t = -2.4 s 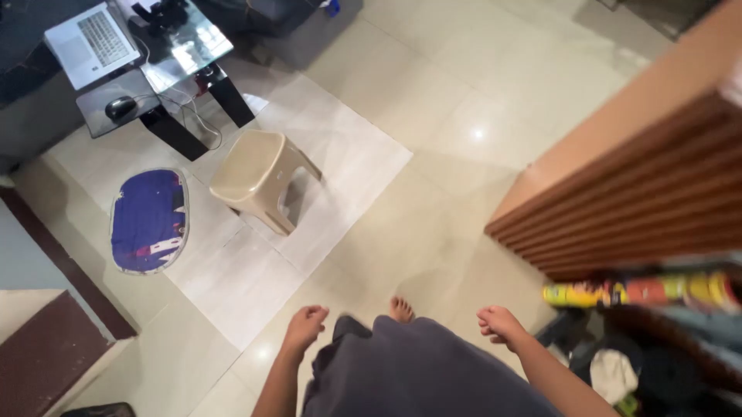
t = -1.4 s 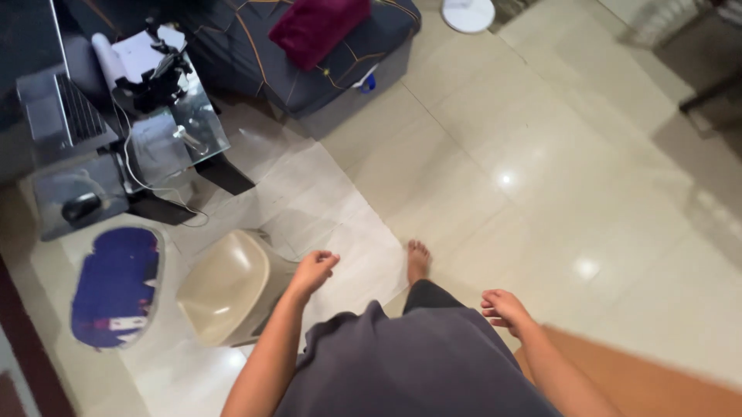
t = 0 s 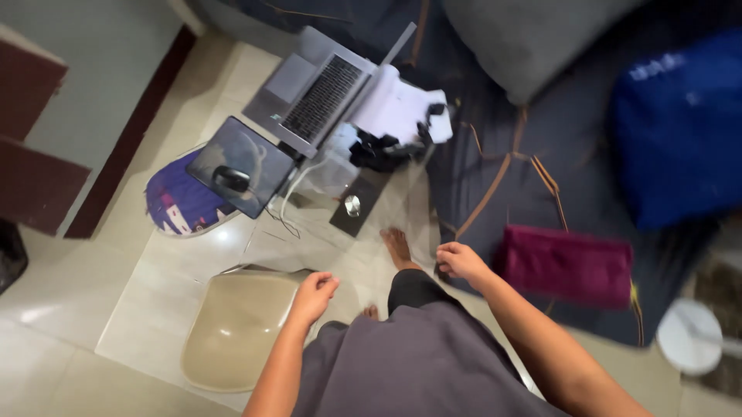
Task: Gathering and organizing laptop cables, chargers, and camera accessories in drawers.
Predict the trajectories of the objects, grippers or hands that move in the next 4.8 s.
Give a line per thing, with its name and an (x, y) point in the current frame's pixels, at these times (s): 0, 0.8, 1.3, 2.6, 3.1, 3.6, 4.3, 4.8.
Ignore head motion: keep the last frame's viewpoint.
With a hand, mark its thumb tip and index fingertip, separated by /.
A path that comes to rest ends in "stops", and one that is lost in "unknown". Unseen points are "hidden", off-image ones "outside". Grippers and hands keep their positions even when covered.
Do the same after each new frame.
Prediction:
black clamp-style phone mount: (422, 136) (426, 136) (429, 141) (352, 218) (310, 325) outside outside outside
left hand: (337, 280)/(331, 276) (354, 209)/(344, 215) (374, 207)/(365, 212) (357, 188)/(342, 204) (305, 339)/(304, 327) outside outside outside
right hand: (438, 254)/(435, 253) (403, 146)/(406, 139) (407, 142)/(410, 150) (397, 195)/(374, 199) (341, 313)/(321, 316) outside outside outside

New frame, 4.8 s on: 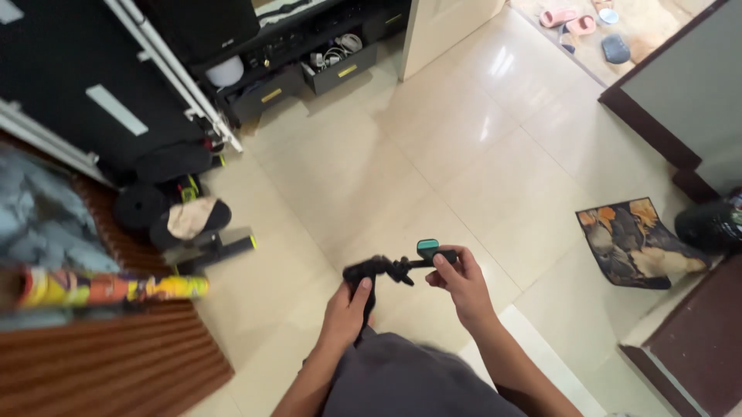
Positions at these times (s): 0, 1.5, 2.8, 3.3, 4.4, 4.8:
black clamp-style phone mount: (391, 269) (340, 16) (322, 56) (321, 56) (328, 68) (326, 71)
left hand: (368, 280)/(371, 292) (344, 26)/(333, 37) (329, 62)/(322, 67) (328, 61)/(321, 69) (335, 73)/(328, 74) (337, 79)/(327, 74)
right hand: (439, 258)/(438, 249) (385, 5)/(389, 12) (380, 63)/(382, 62) stops

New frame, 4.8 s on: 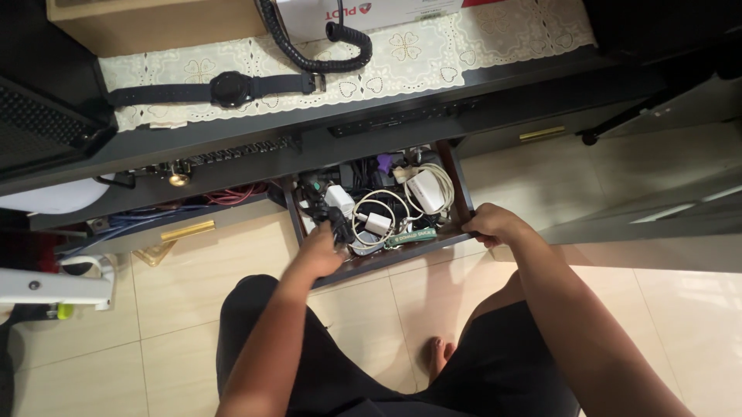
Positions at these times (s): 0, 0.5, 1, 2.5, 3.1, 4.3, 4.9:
black clamp-style phone mount: (329, 220) (334, 189) (332, 181) hidden hidden hidden hidden
dark drawer with gold handle: (381, 214) (380, 212) (382, 212) (370, 184) (370, 184) hidden hidden
left hand: (344, 251)/(331, 225) (370, 212)/(338, 192) (368, 205)/(335, 188) (239, 327)/(249, 326) outside unknown
right hand: (462, 228)/(469, 234) (464, 227)/(471, 233) (462, 225)/(467, 230) (438, 273)/(434, 261) outside unknown

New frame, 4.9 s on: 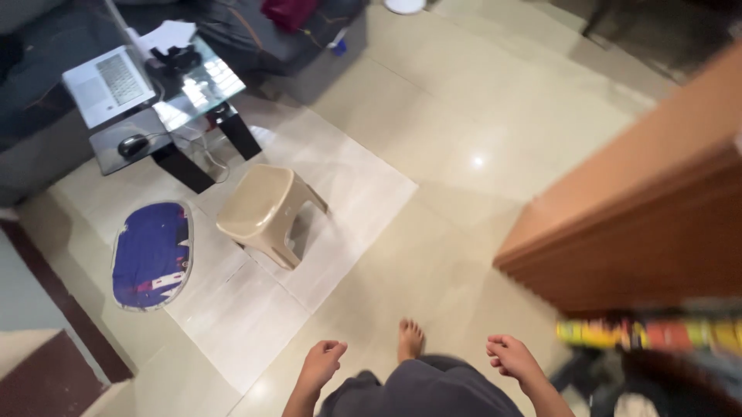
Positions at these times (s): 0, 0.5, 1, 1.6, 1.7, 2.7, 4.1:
white charger with cable: (199, 141) (199, 141) (199, 141) (199, 141) (199, 141) (199, 141) (177, 74)
left hand: (345, 342)/(340, 344) (329, 215)/(329, 224) (313, 93)/(309, 104) (271, 64)/(273, 78) (255, 67)/(258, 80) (157, 14)/(158, 31) (109, 1)/outside
right hand: (489, 343)/(487, 341) (426, 172)/(425, 175) (404, 90)/(406, 97) (312, 15)/(314, 23) (294, 16)/(296, 22) (162, 10)/(161, 13) (128, 27)/(129, 28)

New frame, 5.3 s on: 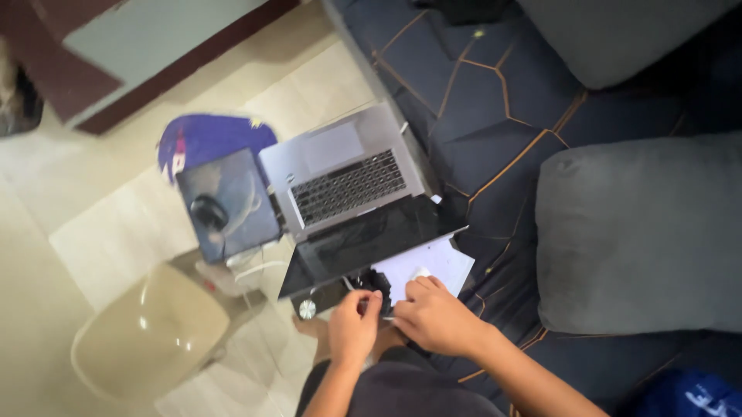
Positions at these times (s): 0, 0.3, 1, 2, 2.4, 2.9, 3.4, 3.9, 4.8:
white charger with cable: (419, 278) (346, 325) (247, 408) outside outside outside outside outside outside
left hand: (384, 295)/(375, 291) (340, 355)/(327, 314) outside outside outside outside outside outside outside
right hand: (397, 323)/(408, 320) (333, 410)/(348, 397) outside outside outside outside outside outside outside

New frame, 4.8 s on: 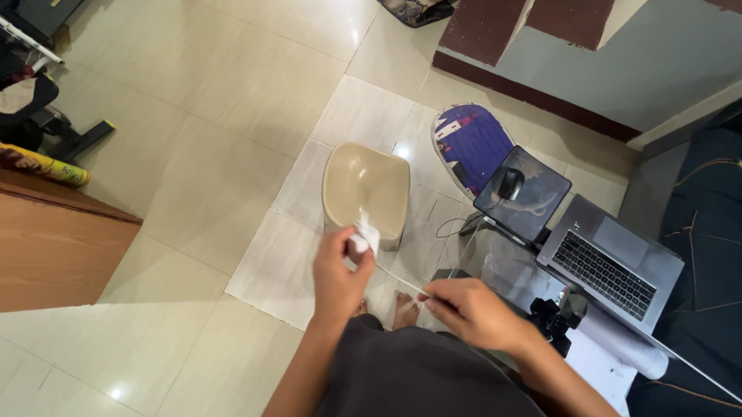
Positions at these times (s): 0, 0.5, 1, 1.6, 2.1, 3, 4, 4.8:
white charger with cable: (364, 237) (430, 295) (353, 224) (405, 277) (388, 253) (383, 249) (394, 262) (395, 267)
left hand: (368, 251)/(354, 227) (424, 309)/(430, 277) (360, 238)/(341, 216) (396, 290)/(404, 258) (382, 274)/(369, 217) (382, 251)/(372, 233) (398, 267)/(388, 228) (403, 283)/(388, 236)
right hand: (428, 303)/(422, 297) (445, 255)/(442, 255) (413, 307)/(410, 308) (463, 235)/(469, 228) (417, 275)/(420, 271) (455, 263)/(447, 256) (413, 267)/(408, 255) (405, 274)/(398, 252)

